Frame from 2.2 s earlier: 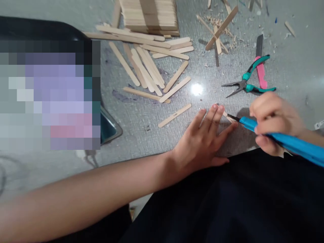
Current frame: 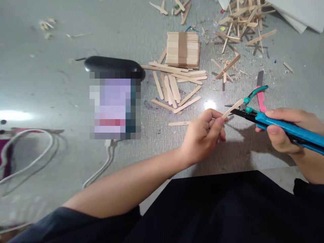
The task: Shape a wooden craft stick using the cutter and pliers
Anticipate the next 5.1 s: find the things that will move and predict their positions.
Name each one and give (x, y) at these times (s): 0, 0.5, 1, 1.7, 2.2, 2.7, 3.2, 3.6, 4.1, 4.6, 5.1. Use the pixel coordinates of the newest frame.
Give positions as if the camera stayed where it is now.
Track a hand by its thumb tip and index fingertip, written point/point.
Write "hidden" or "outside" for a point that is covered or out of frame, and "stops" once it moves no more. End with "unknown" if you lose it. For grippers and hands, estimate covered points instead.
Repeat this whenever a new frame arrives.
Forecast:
wooden craft stick: (226, 113) (221, 111) (201, 98) (210, 102) (223, 114) (223, 113) (223, 115) (223, 116) (223, 114) stops
blue utility cutter: (286, 129) (256, 138) (238, 144) (234, 145) stops
teal-handled needle-nose pliers: (250, 102) (250, 102) (250, 102) (249, 101) (248, 117) (249, 118) (249, 119) (250, 117) (251, 114) (254, 110) (247, 123)
left hand: (224, 118)/(225, 123) (222, 112)/(220, 121) (203, 101)/(202, 112) (213, 108)/(210, 114) (220, 122)/(221, 123) (220, 120)/(219, 123) (223, 120)/(221, 127) (231, 122)/(222, 130) (232, 121)/(222, 129) (227, 117)/(223, 124) (221, 118)/(220, 123)

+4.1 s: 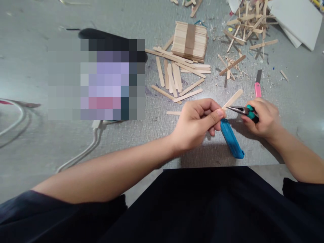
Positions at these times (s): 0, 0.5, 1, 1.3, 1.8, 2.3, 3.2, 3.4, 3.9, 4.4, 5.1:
wooden craft stick: (226, 106) (226, 104) (225, 107) (216, 95) (225, 103) (226, 104) (225, 103) (225, 103) (225, 104) stops
teal-handled needle-nose pliers: (249, 112) (251, 109) (246, 119) (248, 116) stops
left hand: (234, 114)/(223, 121) (228, 110)/(223, 116) (222, 111)/(220, 116) (224, 99)/(215, 108) (232, 109)/(221, 115) (229, 111)/(222, 116) (227, 110)/(221, 116) (227, 109)/(221, 115) (227, 111)/(221, 117) stops
right hand: (240, 118)/(245, 112) (240, 115)/(248, 107) (239, 121)/(244, 131) (239, 119)/(241, 126) (237, 120)/(239, 114) (237, 121)/(240, 116) (238, 120)/(239, 116) (238, 120)/(239, 116) (238, 120)/(239, 116) (237, 121)/(240, 118) (239, 118)/(244, 118)

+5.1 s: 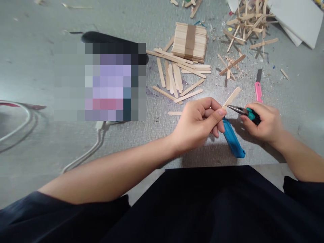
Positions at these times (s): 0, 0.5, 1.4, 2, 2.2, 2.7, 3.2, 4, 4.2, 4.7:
wooden craft stick: (226, 105) (226, 103) (226, 105) (220, 115) (220, 115) (217, 119) (217, 114) (230, 106) (230, 107) (234, 114)
teal-handled needle-nose pliers: (249, 113) (248, 113) (247, 114) (244, 120) (243, 121) (243, 121) (248, 113) (249, 111) (249, 112) (249, 115)
left hand: (228, 111)/(222, 118) (230, 111)/(222, 115) (236, 112)/(221, 115) (238, 109)/(227, 113) (234, 110)/(224, 113) (231, 114)/(218, 114) (225, 104)/(220, 105) (223, 102)/(217, 104) (223, 103)/(216, 105) (236, 103)/(221, 111)
right hand: (239, 117)/(245, 117) (237, 118)/(242, 116) (235, 119)/(242, 117) (238, 124)/(239, 121) (238, 125)/(238, 121) (240, 125)/(237, 121) (246, 118)/(243, 113) (243, 115)/(241, 112) (243, 116)/(241, 113) (242, 120)/(239, 116)

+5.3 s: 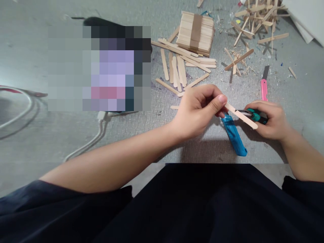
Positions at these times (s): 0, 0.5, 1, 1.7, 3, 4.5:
wooden craft stick: (238, 113) (239, 112) (235, 118) (228, 119) (232, 113) (239, 92)
teal-handled needle-nose pliers: (254, 115) (255, 113) (254, 116) (250, 116) (254, 116) (258, 106)
left hand: (241, 93)/(224, 107) (241, 93)/(222, 108) (246, 99)/(225, 111) (229, 99)/(222, 112) (231, 99)/(222, 105) (240, 105)/(231, 108)
right hand: (244, 120)/(244, 116) (244, 118)/(244, 115) (245, 121)/(242, 117) (249, 122)/(240, 112) (251, 121)/(248, 117) (249, 109)/(249, 104)

